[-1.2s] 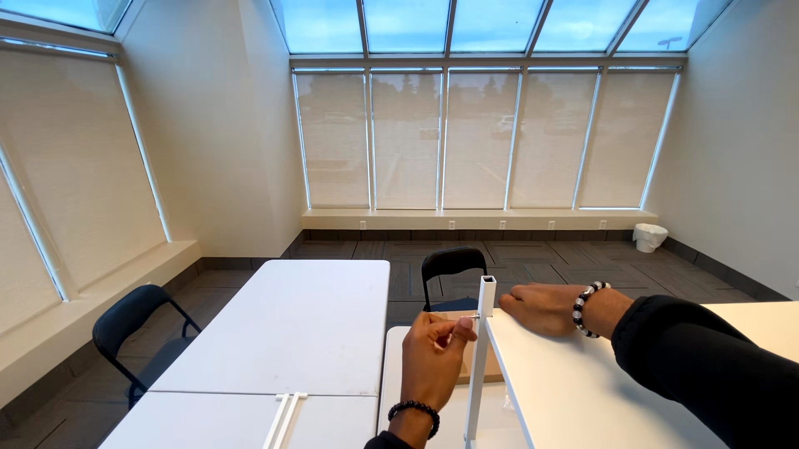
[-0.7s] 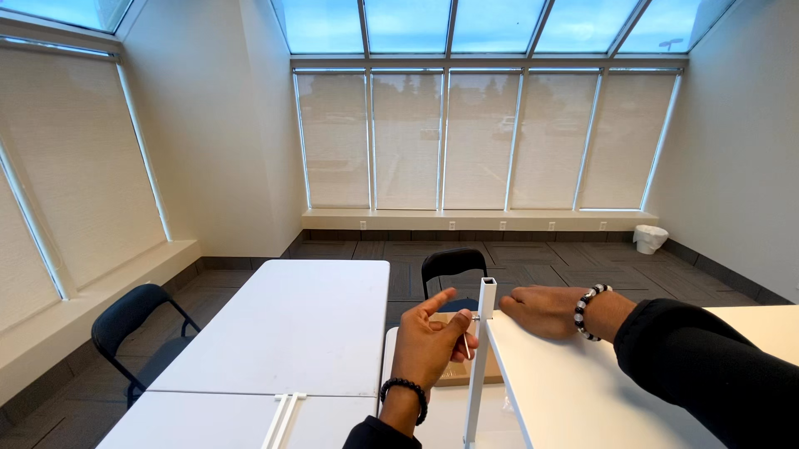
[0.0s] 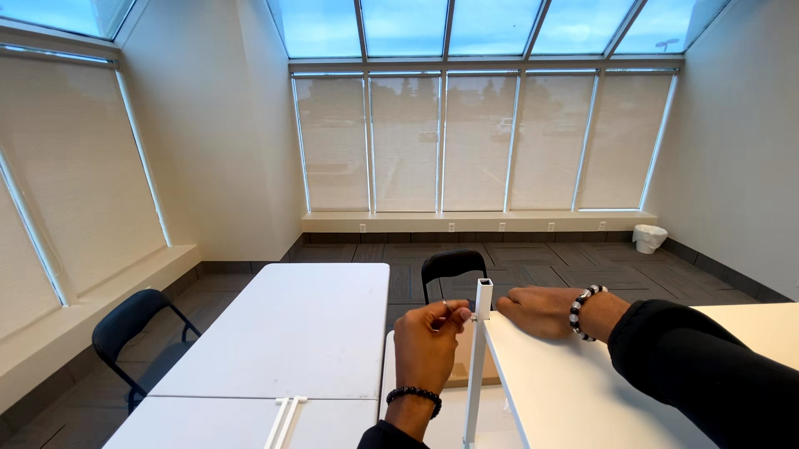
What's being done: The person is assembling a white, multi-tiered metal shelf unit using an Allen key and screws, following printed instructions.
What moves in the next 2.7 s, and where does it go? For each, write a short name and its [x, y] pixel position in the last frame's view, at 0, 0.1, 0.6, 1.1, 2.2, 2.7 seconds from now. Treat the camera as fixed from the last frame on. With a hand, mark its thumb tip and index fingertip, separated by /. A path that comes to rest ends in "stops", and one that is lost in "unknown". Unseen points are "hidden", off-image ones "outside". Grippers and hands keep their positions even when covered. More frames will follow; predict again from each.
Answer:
small metal Allen key: [449, 308] [440, 298] [470, 308] [472, 310] [446, 318] [464, 317]
left hand: [470, 314]/[473, 307] [465, 311]/[463, 302] [480, 322]/[475, 310] [466, 318]/[471, 335] [448, 310]/[456, 324] [470, 317]/[471, 320]

